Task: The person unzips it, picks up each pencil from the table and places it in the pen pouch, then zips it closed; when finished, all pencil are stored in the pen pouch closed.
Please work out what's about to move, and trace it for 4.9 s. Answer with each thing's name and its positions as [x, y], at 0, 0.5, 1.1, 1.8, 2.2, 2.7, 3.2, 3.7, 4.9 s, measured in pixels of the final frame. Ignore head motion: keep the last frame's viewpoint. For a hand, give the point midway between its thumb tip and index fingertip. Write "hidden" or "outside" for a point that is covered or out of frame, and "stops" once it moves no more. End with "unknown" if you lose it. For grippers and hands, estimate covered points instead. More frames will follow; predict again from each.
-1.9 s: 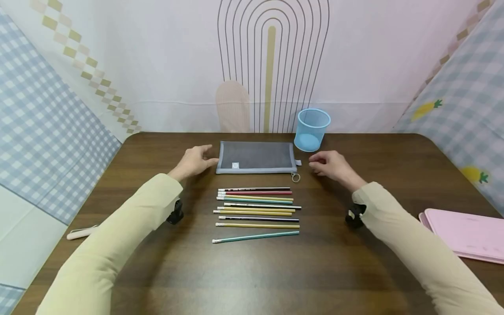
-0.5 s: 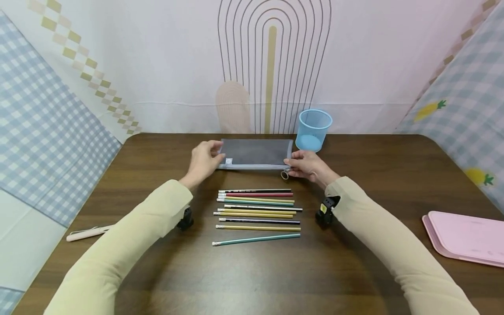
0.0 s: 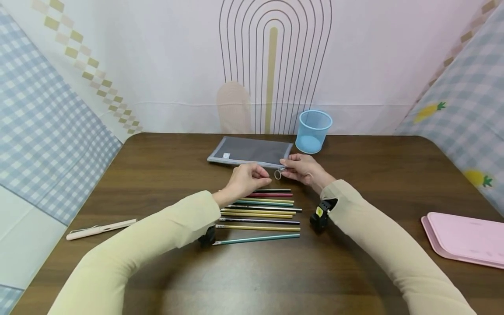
left hand: [271, 179] [274, 180] [269, 175] [236, 168] [217, 164] [206, 163] [204, 162] [205, 165] [219, 161]
right hand: [285, 160] [280, 160] [281, 161] [283, 162] [289, 164] [291, 165] [292, 165] [296, 165] [297, 159]

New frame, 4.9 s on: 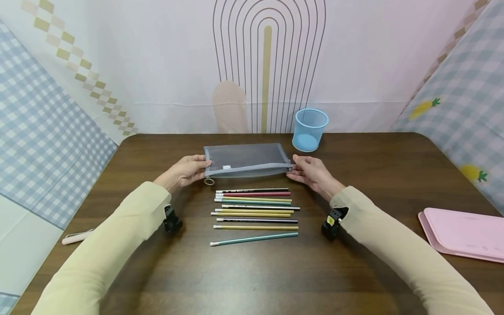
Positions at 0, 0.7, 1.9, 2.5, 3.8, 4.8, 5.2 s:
gray mesh zipper pouch: [247, 160] [247, 158] [250, 159] [235, 167] [211, 173] stops
black striped pencil: [252, 190] [252, 190] [252, 190] [252, 190] [256, 194] [261, 169] [244, 172]
left hand: [215, 162] [217, 162] [245, 169] [233, 159] [216, 171] [218, 169] [221, 170]
right hand: [294, 158] [258, 172] [255, 169] [252, 172] [268, 193] [264, 171] [245, 173]

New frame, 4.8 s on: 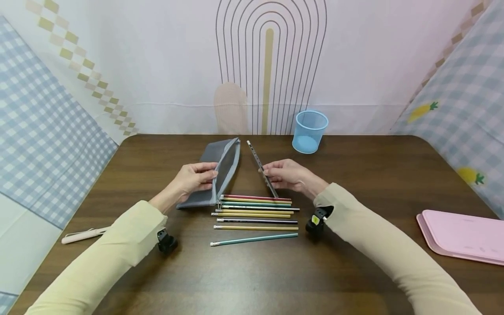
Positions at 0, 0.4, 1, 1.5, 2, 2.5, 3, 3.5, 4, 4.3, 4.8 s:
black striped pencil: [262, 170] [245, 172] [233, 171] hidden hidden hidden hidden hidden hidden hidden hidden
red striped pencil: [256, 198] [256, 198] [256, 198] [256, 198] [256, 198] [256, 198] [261, 196] [272, 182] [263, 176] [246, 176] [234, 176]
right hand: [264, 172] [246, 174] [234, 172] [232, 174] [260, 187] [264, 197] [269, 198] [282, 187] [268, 180] [248, 179] [236, 173]

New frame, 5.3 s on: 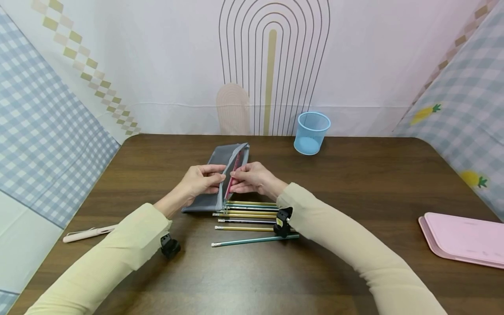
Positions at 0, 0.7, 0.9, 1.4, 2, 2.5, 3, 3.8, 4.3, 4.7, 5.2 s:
yellow pencil: [259, 203] [259, 203] [259, 203] [259, 203] [259, 203] [261, 201] [278, 184] [240, 177] [231, 178] hidden hidden
right hand: [234, 175] [256, 182] [264, 191] [266, 200] [270, 203] [275, 202] [285, 188] [241, 178] [235, 176] [252, 184] [266, 204]

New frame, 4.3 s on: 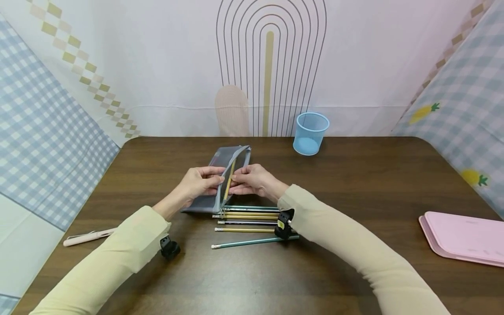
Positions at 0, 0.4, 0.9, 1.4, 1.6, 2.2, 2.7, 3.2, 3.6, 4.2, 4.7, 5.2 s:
teal striped pencil: [256, 207] [256, 207] [256, 207] [256, 207] [257, 207] [262, 205] [277, 187] [255, 182] [244, 182] [234, 181] hidden hidden
right hand: [234, 177] [251, 185] [266, 204] [268, 207] [271, 206] [275, 206] [288, 193] [259, 186] [245, 182] [236, 178] [247, 182] [268, 200]

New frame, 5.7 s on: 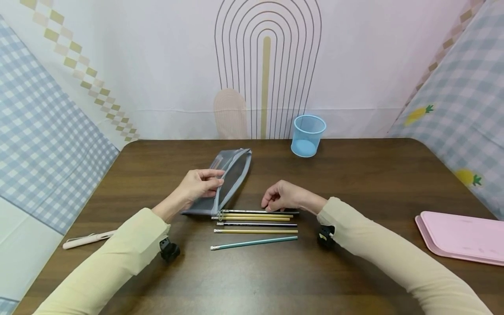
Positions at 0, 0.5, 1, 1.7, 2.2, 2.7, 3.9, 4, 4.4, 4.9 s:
black striped pencil: [261, 212] [266, 210] [274, 188] [245, 180] [245, 183] [247, 182] [234, 184] [234, 184] [228, 185] hidden
right hand: [268, 209] [275, 209] [277, 190] [245, 175] [244, 178] [246, 176] [236, 176] [236, 176] [231, 177] [245, 187]

